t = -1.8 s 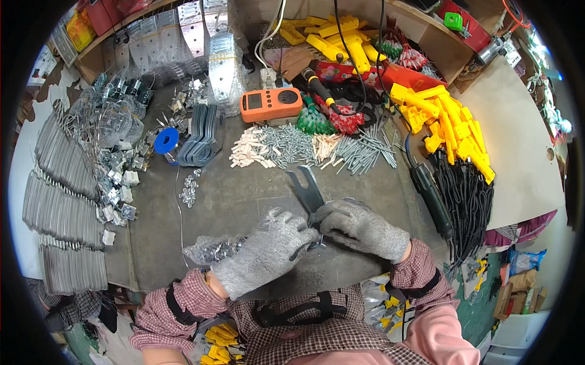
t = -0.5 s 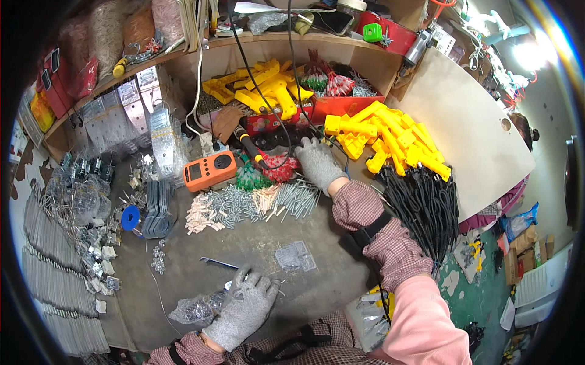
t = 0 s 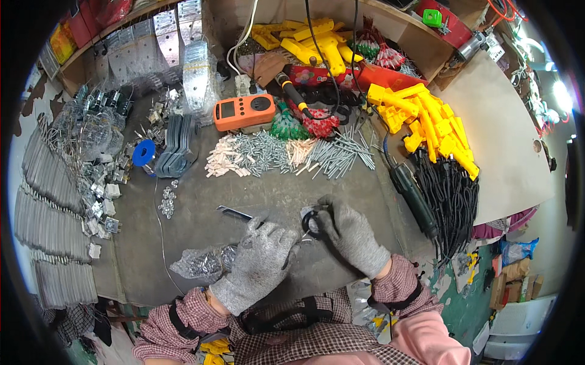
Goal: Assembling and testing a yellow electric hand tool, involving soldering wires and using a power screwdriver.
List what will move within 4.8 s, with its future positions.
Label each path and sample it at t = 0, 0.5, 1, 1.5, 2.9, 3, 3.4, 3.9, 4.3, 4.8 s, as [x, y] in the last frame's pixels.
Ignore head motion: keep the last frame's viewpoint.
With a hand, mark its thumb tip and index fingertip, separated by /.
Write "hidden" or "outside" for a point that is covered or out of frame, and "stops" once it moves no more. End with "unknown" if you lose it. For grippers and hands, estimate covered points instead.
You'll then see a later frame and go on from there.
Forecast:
metal heating plate in bubble wrap: [219, 261] [206, 262] [206, 263] [209, 261] [249, 257] stops
black ring gasket: [312, 224] [281, 258] hidden hidden hidden hidden [284, 252] stops
yellow plastic handle shell: hidden hidden [442, 133] [322, 237] [317, 241] stops
long silver screw: hidden hidden hidden hidden hidden hidden hidden [393, 190] [371, 216] [378, 218]
long silver screw: hidden hidden hidden hidden hidden hidden hidden [322, 197] [312, 219] [309, 218]
left hand: [295, 249]/[294, 238] [286, 270]/[283, 230] [281, 271]/[283, 239] [288, 273]/[287, 230] [354, 163]/[361, 156] [349, 162]/[358, 157] [318, 181]/[331, 171] [319, 204]/[324, 192] [310, 229]/[317, 213] [307, 229]/[317, 213]
right hand: [325, 214]/[326, 207] [298, 249]/[295, 236] [436, 139]/[442, 129] [343, 229]/[341, 217] [376, 156]/[376, 148] [380, 156]/[380, 146] [388, 160]/[388, 153] [399, 172]/[403, 168] [373, 222]/[373, 212] [383, 228]/[382, 214]

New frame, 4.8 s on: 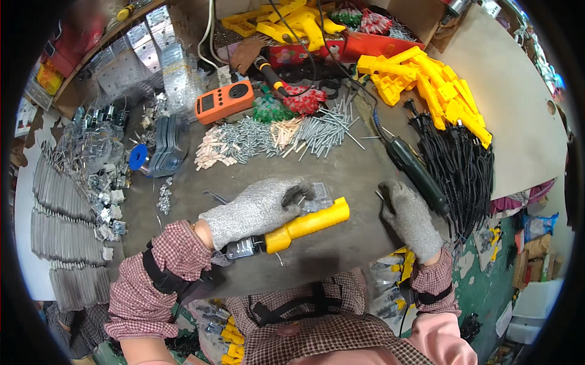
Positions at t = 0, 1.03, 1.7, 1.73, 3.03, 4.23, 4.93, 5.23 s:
metal heating plate in bubble wrap: [232, 250] [231, 263] [195, 254] [195, 253] [205, 255] [196, 258] [211, 254] [213, 251]
forked metal stand bracket: [220, 199] [219, 201] [228, 207] [227, 206] [231, 205] [220, 208] [232, 211] [233, 209]
yellow plastic handle shell: [306, 224] [306, 224] [296, 225] [296, 224] [302, 220] [292, 223] stops
dark green electric screwdriver: [417, 175] [417, 175] [417, 175] [417, 175] [395, 163] [350, 182] [345, 185] [345, 187]
left hand: [299, 212]/[309, 195] [277, 249]/[290, 219] [273, 262]/[263, 209] [272, 261]/[263, 209] [276, 255]/[261, 209] [274, 256]/[254, 208] [169, 199]/[168, 189] [227, 235]/[224, 224]
right hand: [387, 206]/[385, 190] [302, 262]/[284, 248] [302, 240]/[299, 211] [301, 239]/[298, 210] [394, 175]/[407, 152] [393, 163]/[382, 153] [396, 163]/[379, 145] [398, 164]/[380, 146]

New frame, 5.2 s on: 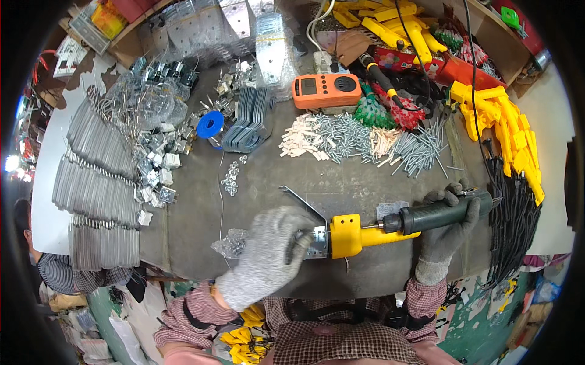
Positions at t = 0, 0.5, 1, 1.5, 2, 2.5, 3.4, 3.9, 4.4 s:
metal heating plate in bubble wrap: [274, 244] [251, 244] [247, 241] [278, 261] [278, 261] [278, 261] [261, 255] stops
dark green electric screwdriver: [435, 214] [434, 217] [432, 216] [442, 219] [446, 247] [441, 244] [437, 238] [437, 234] [435, 230]
left hand: [302, 234]/[304, 222] [315, 242]/[320, 228] [315, 241]/[319, 228] [293, 221]/[292, 207] [233, 190]/[234, 181] [238, 181]/[237, 175] [317, 257]/[329, 234] [315, 259]/[324, 238] [316, 262]/[326, 238]
right hand: [476, 203]/[465, 180] [478, 208]/[465, 193] [477, 207]/[467, 193] [485, 209]/[475, 190] [481, 235]/[475, 211] [479, 230]/[476, 209] [474, 221]/[464, 206] [474, 217]/[466, 206] [472, 211]/[460, 201]

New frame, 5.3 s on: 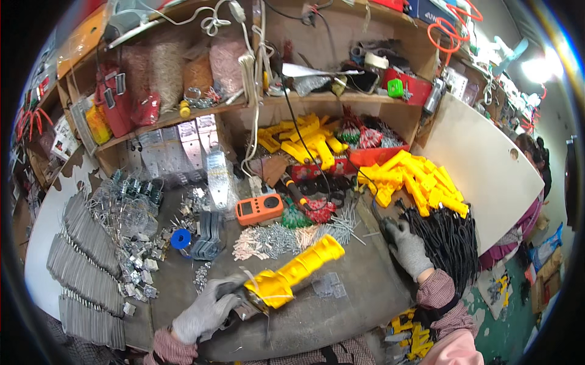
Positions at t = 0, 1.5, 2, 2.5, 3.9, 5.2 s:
forked metal stand bracket: [261, 310] [269, 330] [269, 330] [269, 330] [275, 338] [283, 341]
yellow plastic handle shell: [294, 272] [307, 301] [307, 301] [307, 301] [300, 302] [301, 303]
dark green electric screwdriver: [391, 234] [398, 244] stops
red wired indicator light: hidden hidden [306, 211] [339, 251] [297, 317] [324, 320]
green wired indicator light: hidden hidden [286, 203] [307, 252] hidden hidden
left hand: [240, 299]/[250, 283] [300, 233]/[296, 210] [290, 236]/[293, 215] [299, 273]/[302, 251] [267, 328]/[269, 296] [265, 329]/[269, 299]
right hand: [393, 238]/[394, 223] [317, 222]/[316, 210] [306, 212]/[310, 202] [338, 256]/[336, 249] [298, 325]/[293, 313] [310, 323]/[301, 315]

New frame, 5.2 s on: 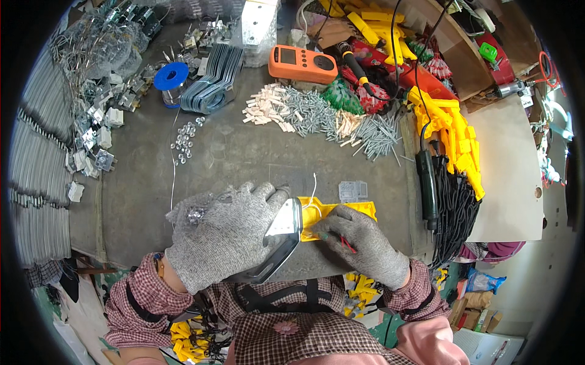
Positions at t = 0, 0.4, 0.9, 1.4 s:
metal heating plate in bubble wrap: [233, 215] [232, 215] [197, 203] [239, 214]
forked metal stand bracket: [283, 259] [281, 260] [272, 267] [270, 254]
red wired indicator light: [346, 244] [332, 234] hidden hidden
left hand: [265, 238]/[282, 193] [272, 238]/[284, 190] [305, 238]/[304, 190] [249, 246]/[258, 192]
right hand: [325, 243]/[317, 227] [319, 239]/[323, 228] [315, 232]/[313, 222] [343, 232]/[344, 206]

